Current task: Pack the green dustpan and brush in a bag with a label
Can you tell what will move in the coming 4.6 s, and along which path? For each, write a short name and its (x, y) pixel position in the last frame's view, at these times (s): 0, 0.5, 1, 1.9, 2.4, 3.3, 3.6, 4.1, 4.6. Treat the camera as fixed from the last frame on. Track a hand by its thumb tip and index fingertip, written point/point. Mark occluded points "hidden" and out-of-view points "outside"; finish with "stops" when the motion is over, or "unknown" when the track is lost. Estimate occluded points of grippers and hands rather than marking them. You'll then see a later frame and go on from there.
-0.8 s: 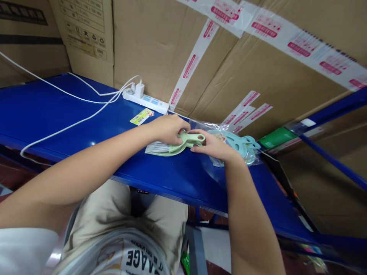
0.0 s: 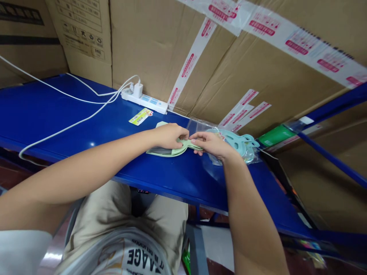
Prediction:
green dustpan: (170, 146) (170, 145) (179, 128) (173, 118) (177, 117) (180, 114) (179, 113) (179, 114) (181, 118)
green hand brush: (171, 148) (171, 149) (183, 128) (175, 120) (180, 118) (182, 116) (182, 114) (182, 115) (184, 118)
clear plastic bag: (202, 128) (202, 128) (202, 128) (203, 136) (203, 136) (200, 130) (199, 126) (200, 126) (202, 129)
left hand: (178, 145)/(184, 144) (178, 146)/(184, 145) (175, 107)/(170, 104) (171, 113)/(174, 112) (173, 112)/(176, 114) (175, 108)/(178, 109) (174, 107)/(178, 106) (175, 106)/(178, 107) (175, 109)/(177, 112)
right hand: (186, 143)/(188, 142) (184, 143)/(189, 143) (200, 129)/(199, 129) (218, 129)/(220, 127) (214, 128)/(218, 124) (215, 127)/(220, 118) (211, 126)/(216, 123) (208, 121)/(215, 122) (205, 126)/(213, 123)

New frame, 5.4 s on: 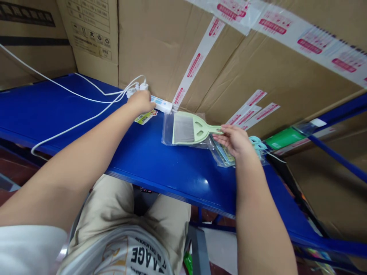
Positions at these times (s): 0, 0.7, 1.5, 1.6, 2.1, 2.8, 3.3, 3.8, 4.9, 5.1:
green dustpan: (190, 129) (184, 135) (184, 135) (184, 135) (180, 127) stops
green hand brush: (193, 130) (186, 136) stops
clear plastic bag: (185, 131) (180, 136) (180, 136) (180, 136) (181, 140) (181, 140) (181, 140) (181, 140) (170, 137) (168, 136)
yellow-green paper label: (146, 117) (144, 120) (149, 122) (149, 121) (169, 122) (195, 125) (195, 124) (212, 129) (160, 113) (157, 114)
left hand: (155, 110)/(153, 104) (157, 124)/(155, 116) (159, 125)/(159, 114) (157, 124)/(158, 112) (178, 125)/(180, 116) (180, 136)/(187, 128) (178, 133)/(184, 128) (180, 123)/(186, 119) (164, 109)/(167, 102) (165, 110)/(168, 107)
right hand: (214, 129)/(221, 126) (206, 140)/(209, 135) (206, 138)/(207, 136) (206, 138)/(207, 135) (201, 124)/(203, 123) (203, 119)/(202, 127) (208, 116)/(206, 127) (226, 113)/(222, 123) (169, 135)/(171, 140) (171, 137)/(172, 143)

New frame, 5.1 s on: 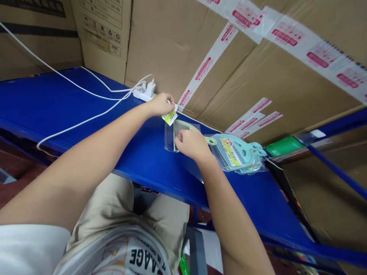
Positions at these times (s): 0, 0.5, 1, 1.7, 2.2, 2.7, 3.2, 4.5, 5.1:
clear plastic bag: (175, 137) (178, 137) (178, 136) (180, 137) (181, 138) (181, 140) (182, 139) (186, 137) (184, 136)
yellow-green paper label: (170, 116) (169, 118) (162, 119) (163, 134) (164, 136) (168, 138) (167, 133) (167, 130) (166, 128)
left hand: (173, 111)/(175, 108) (172, 114)/(174, 112) (170, 120)/(172, 119) (167, 131)/(169, 130) (165, 133)/(176, 131) (173, 136)/(180, 135) (170, 134)/(180, 131) (180, 130)/(181, 125) (181, 126)/(180, 119)
right hand: (177, 139)/(177, 144) (181, 141)/(181, 140) (178, 139)/(179, 140) (183, 137)/(181, 143) (183, 137)/(180, 142) (181, 135)/(180, 142) (183, 135)/(181, 143) (204, 134)/(202, 138) (199, 134)/(198, 142)

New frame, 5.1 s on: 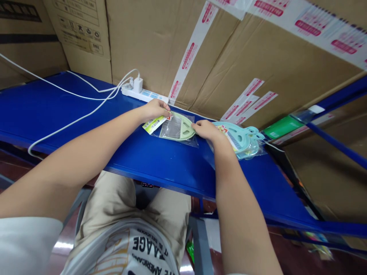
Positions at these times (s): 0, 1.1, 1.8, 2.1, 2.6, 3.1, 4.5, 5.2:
yellow-green paper label: (157, 122) (155, 120) (158, 123) (159, 124) (159, 125) (161, 123) (167, 124) (169, 126)
left hand: (171, 119)/(169, 112) (166, 114)/(168, 107) (169, 115)/(170, 109) (165, 120)/(169, 110) (169, 123)/(170, 111) (169, 119)/(168, 109) (170, 124)/(169, 113) (167, 122)/(169, 112)

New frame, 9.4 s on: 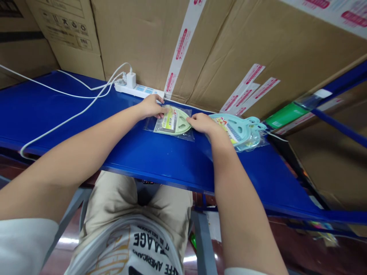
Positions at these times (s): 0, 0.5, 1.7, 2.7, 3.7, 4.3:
left hand: (167, 114)/(165, 104) (167, 118)/(167, 106) (153, 120)/(157, 110) (158, 114)/(152, 104) (161, 118)/(161, 117) (162, 114)/(164, 112)
right hand: (185, 119)/(188, 127) (185, 119)/(187, 127) (201, 127)/(201, 123) (199, 125)/(199, 125) (197, 125)/(195, 123) (200, 117)/(200, 116)

